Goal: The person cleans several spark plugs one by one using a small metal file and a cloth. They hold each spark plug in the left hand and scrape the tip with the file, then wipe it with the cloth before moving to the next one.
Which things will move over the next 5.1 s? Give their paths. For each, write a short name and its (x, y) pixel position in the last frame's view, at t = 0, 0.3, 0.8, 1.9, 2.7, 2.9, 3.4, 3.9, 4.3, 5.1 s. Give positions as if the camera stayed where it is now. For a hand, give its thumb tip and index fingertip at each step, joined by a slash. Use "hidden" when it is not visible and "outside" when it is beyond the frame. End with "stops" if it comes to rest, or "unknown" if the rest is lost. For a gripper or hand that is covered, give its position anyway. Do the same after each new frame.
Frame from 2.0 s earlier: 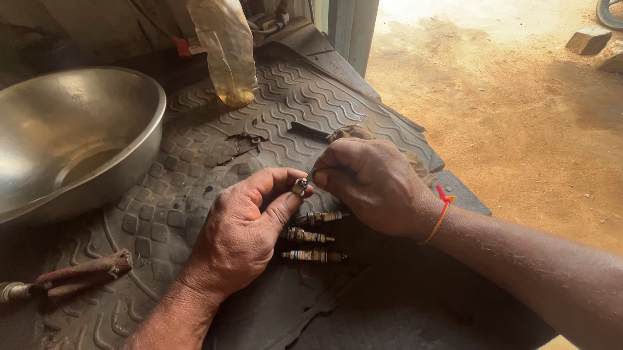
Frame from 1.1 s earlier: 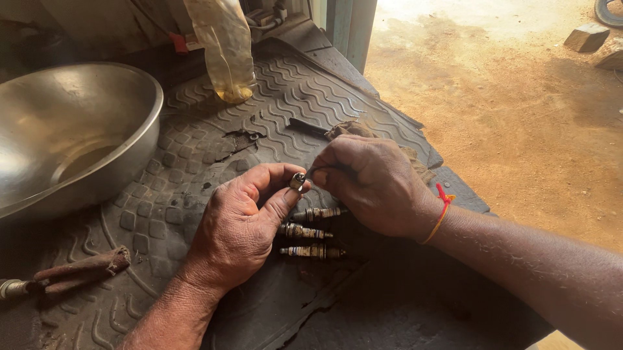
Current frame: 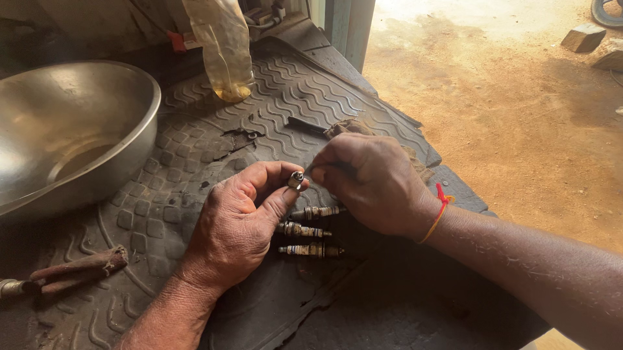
right hand: (316, 175)/(321, 171) (314, 175)/(320, 170) (312, 182)/(318, 174) (314, 185)/(319, 178) (314, 182)/(318, 175) (313, 183)/(317, 176) (309, 186)/(316, 177) (313, 183)/(316, 177) stops

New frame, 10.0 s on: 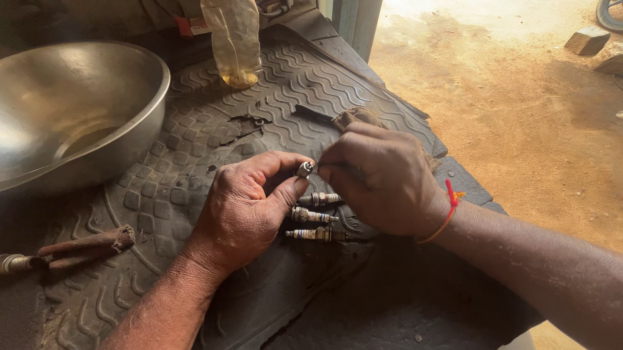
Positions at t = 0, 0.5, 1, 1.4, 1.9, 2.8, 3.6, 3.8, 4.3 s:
small flat metal file: (325, 165) (328, 170) (325, 162) (324, 165) (326, 162) (326, 170) (339, 134) (333, 142) (325, 158)
left hand: (305, 181)/(310, 165) (306, 183)/(308, 164) (308, 185)/(302, 166) (310, 185)/(300, 174) (311, 180)/(301, 162) (312, 182)/(309, 168) (311, 169)/(304, 159) (312, 168)/(303, 157) (313, 171)/(300, 166)
right hand: (322, 173)/(325, 165) (324, 179)/(328, 172) (322, 172)/(329, 165) (321, 175)/(326, 166) (323, 173)/(328, 163) (324, 182)/(330, 171) (347, 135)/(344, 132) (337, 151)/(331, 140) (325, 167)/(328, 156)

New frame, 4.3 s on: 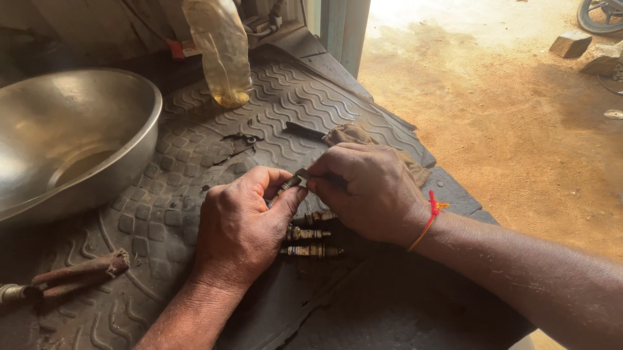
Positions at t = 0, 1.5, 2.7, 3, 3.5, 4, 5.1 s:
left hand: (300, 188)/(288, 183) (298, 187)/(287, 182) (298, 186)/(289, 181) (297, 189)/(286, 184) (300, 189)/(288, 182) (296, 192)/(289, 185) (285, 197)/(289, 182)

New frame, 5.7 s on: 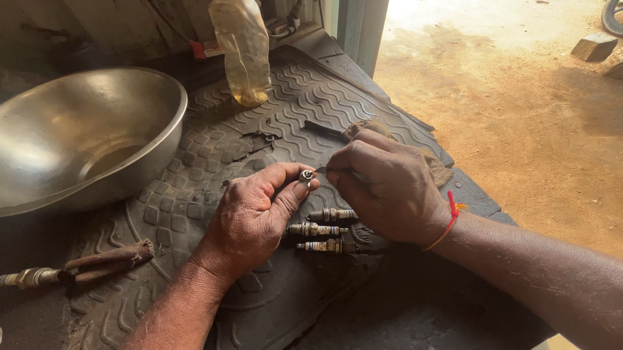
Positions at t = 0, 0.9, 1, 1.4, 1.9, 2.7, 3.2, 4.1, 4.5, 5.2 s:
small flat metal file: (328, 170) (330, 176) (331, 175) (332, 173) (332, 176) (332, 179) (334, 167) (324, 184) (328, 164) (333, 162)
right hand: (330, 176)/(335, 168) (332, 183)/(336, 175) (332, 180)/(336, 171) (335, 178)/(337, 170) (334, 184)/(336, 176) (333, 185)/(336, 176) (335, 174)/(340, 166) (329, 189)/(333, 182) (333, 175)/(333, 163) (336, 171)/(337, 159)

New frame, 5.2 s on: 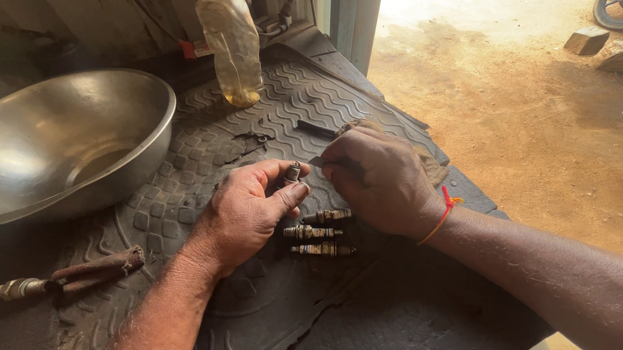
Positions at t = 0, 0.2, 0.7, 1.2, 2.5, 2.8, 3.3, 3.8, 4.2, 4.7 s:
spark plug: (291, 174) (295, 179) (294, 189) (279, 188) (280, 189) (288, 190) (304, 178) (311, 170) stops
small flat metal file: (324, 162) (324, 164) (331, 167) (332, 188) (335, 197) stops
long black metal tool: (320, 131) (320, 131) (320, 131) (320, 131) (320, 131) (326, 132) (359, 114) (349, 135) (352, 146) (350, 143)
left hand: (305, 188)/(310, 173) (310, 189)/(310, 163) (302, 193)/(297, 180) (286, 187)/(281, 181) (290, 188)/(283, 181) (295, 194)/(294, 180) (307, 182)/(304, 167) (309, 174)/(309, 164) stops
right hand: (328, 172)/(329, 159) (328, 175)/(330, 161) (331, 177)/(326, 164) (337, 194)/(329, 185) (354, 173)/(340, 171) (336, 136)/(339, 134) (336, 131)/(342, 120) (327, 152)/(333, 150) (332, 159)/(334, 158) (328, 156)/(333, 155)

